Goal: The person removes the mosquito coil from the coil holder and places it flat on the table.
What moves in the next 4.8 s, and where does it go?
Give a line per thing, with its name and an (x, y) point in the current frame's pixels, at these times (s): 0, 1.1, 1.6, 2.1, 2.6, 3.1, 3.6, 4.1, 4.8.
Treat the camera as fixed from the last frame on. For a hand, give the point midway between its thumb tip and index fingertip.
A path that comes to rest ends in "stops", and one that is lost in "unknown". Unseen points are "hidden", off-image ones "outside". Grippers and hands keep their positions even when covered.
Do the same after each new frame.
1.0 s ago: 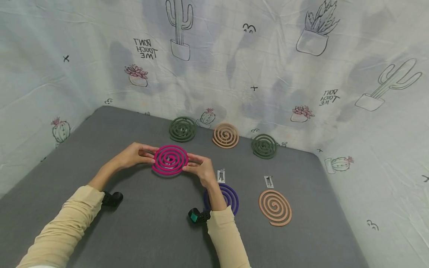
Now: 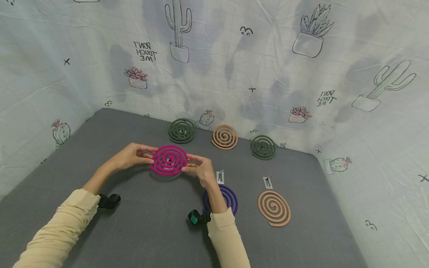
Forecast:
pink mosquito coil: (170, 160) (169, 165) (168, 168) (168, 173) (168, 176) (167, 181) (166, 186) (163, 187) (162, 186)
left hand: (152, 157) (152, 162) (150, 165) (149, 170) (149, 174) (149, 179) (148, 183) (145, 183) (144, 183)
right hand: (181, 164) (182, 169) (181, 172) (181, 176) (181, 180) (180, 185) (179, 189) (175, 190) (175, 191)

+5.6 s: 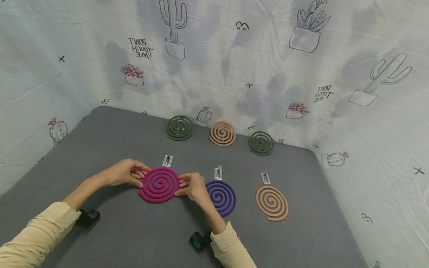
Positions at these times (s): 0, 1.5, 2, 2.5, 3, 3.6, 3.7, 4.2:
left hand: (142, 181) (143, 168) (149, 134) (159, 124) (162, 126) (164, 128) stops
right hand: (173, 188) (181, 176) (193, 140) (192, 128) stops

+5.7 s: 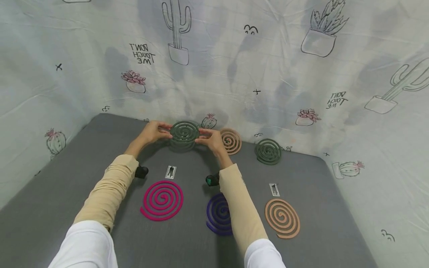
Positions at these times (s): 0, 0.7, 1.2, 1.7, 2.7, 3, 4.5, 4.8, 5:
dark green mosquito coil: (184, 132) (184, 138) (184, 142) (182, 146) (178, 151) stops
left hand: (168, 131) (168, 136) (167, 141) (166, 145) (162, 148) stops
right hand: (194, 135) (195, 141) (194, 146) (193, 149) (188, 154) stops

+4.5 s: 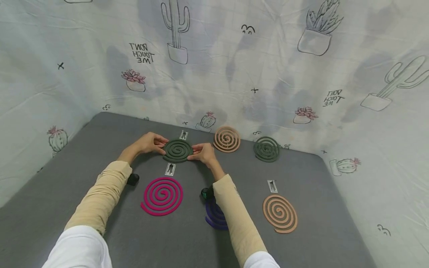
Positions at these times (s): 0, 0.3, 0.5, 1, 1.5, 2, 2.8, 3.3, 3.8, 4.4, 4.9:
left hand: (163, 148) (163, 149) (162, 149) (162, 150) (162, 150) (162, 150) (169, 135) (196, 136) (210, 132) (215, 133) (213, 135)
right hand: (187, 154) (187, 154) (186, 155) (186, 155) (186, 155) (188, 155) (200, 145) (231, 144) (243, 144) (239, 143) (236, 144)

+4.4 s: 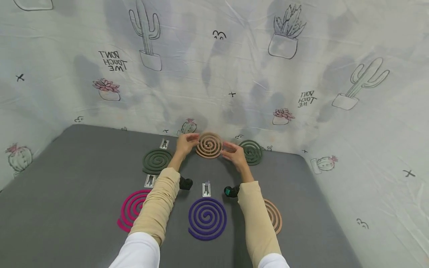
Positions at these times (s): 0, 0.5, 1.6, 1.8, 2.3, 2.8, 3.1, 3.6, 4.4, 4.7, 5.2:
tan mosquito coil: (208, 145) (208, 145) (209, 144) (210, 144) (210, 143) (211, 145) (211, 146) (212, 150) (211, 157) (211, 161) (210, 164)
left hand: (195, 139) (194, 141) (195, 142) (196, 142) (196, 142) (197, 145) (198, 147) (197, 150) (196, 158) (197, 160) (196, 162)
right hand: (221, 148) (218, 148) (218, 148) (218, 147) (218, 147) (220, 149) (221, 150) (222, 154) (222, 161) (222, 164) (220, 168)

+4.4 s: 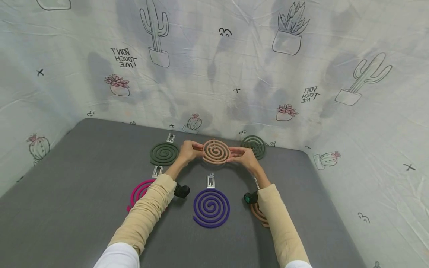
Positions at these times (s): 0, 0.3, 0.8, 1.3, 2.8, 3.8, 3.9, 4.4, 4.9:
tan mosquito coil: (216, 151) (216, 155) (214, 158) stops

